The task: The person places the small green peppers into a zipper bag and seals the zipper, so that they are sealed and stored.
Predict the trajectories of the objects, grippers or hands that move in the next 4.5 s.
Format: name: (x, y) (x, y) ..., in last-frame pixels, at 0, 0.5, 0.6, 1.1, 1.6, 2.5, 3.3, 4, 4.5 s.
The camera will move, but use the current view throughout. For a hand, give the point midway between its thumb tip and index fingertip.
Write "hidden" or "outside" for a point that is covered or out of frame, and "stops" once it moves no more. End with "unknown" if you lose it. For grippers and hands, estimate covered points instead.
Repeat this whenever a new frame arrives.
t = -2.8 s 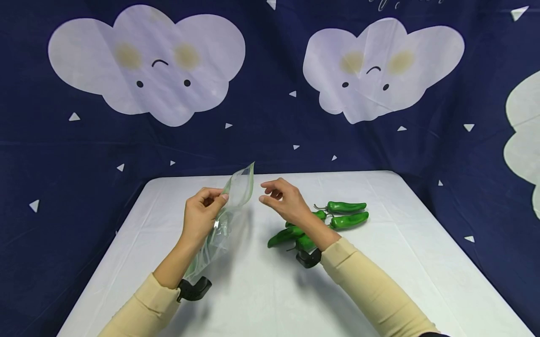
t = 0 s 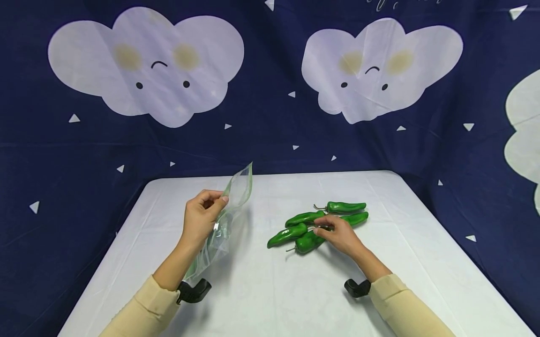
small green pepper: (310, 241) (311, 241) (311, 241) (312, 239) (314, 244) (317, 248) (317, 248) (320, 232) (313, 223)
right hand: (315, 227) (316, 228) (317, 229) (320, 232) (323, 239) (327, 247) (328, 248) (329, 233) (324, 223)

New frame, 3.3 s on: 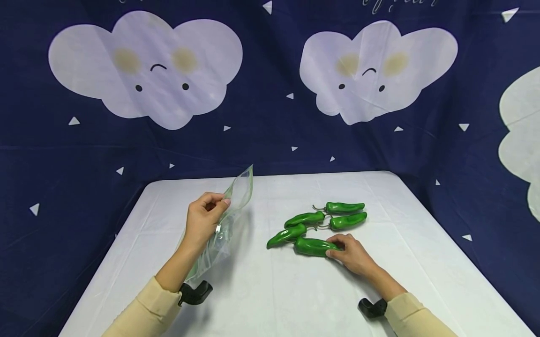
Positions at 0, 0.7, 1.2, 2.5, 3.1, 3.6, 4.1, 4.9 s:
small green pepper: (316, 247) (319, 231) (312, 222) (297, 196) (285, 190) (276, 190) (267, 190) (254, 194)
right hand: (327, 248) (328, 232) (323, 223) (310, 196) (297, 188) (288, 186) (279, 185) (263, 186)

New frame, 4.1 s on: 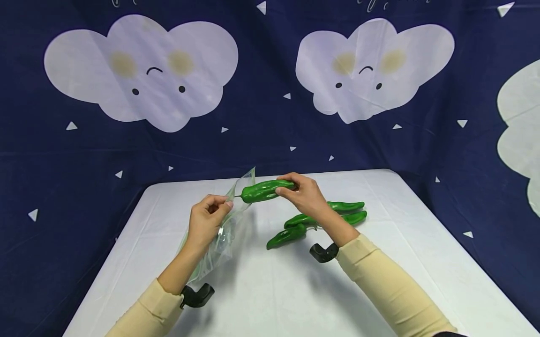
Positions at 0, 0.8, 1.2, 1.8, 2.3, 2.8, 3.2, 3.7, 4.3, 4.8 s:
small green pepper: (265, 191) (252, 195) (246, 197) (233, 208) stops
right hand: (277, 185) (261, 187) (255, 189) (261, 191) (270, 194) (281, 200) (288, 211) (290, 220) (293, 224) (293, 225)

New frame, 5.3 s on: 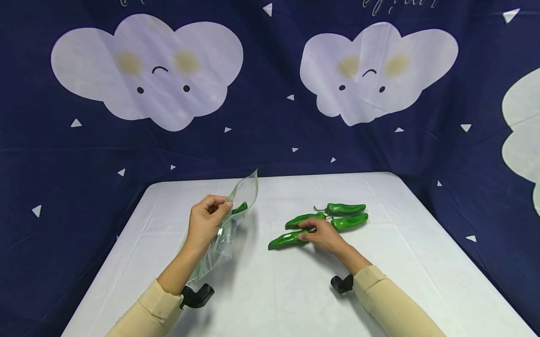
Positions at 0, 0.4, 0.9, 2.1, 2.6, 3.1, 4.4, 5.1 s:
small green pepper: (289, 240) (291, 242) (291, 244) (294, 234) (297, 226) (297, 215) (289, 198) (282, 195)
right hand: (299, 232) (301, 238) (302, 242) (306, 234) (310, 225) (312, 216) (304, 199) (296, 196)

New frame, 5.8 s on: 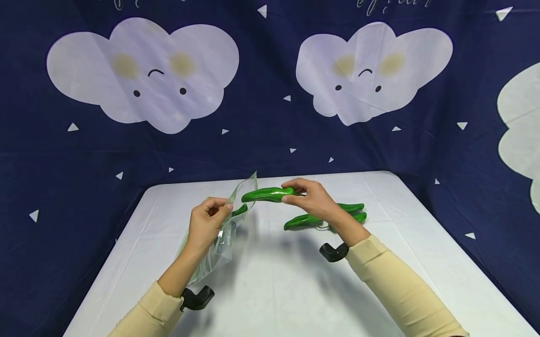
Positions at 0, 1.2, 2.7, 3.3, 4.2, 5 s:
small green pepper: (269, 195) (256, 194) hidden hidden hidden hidden
right hand: (283, 193) (266, 191) (261, 193) (269, 193) (288, 198) (309, 203)

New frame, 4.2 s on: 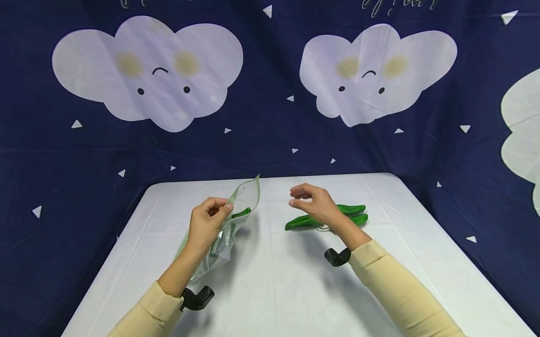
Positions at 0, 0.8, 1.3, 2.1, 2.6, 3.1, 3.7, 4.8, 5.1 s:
small green pepper: (359, 220) (359, 220) (359, 220) (359, 220) (359, 220) (359, 220) (350, 225) stops
right hand: (290, 198) (311, 203) (318, 205) (340, 210) (345, 209) (351, 211) (354, 212) (357, 221) (358, 223)

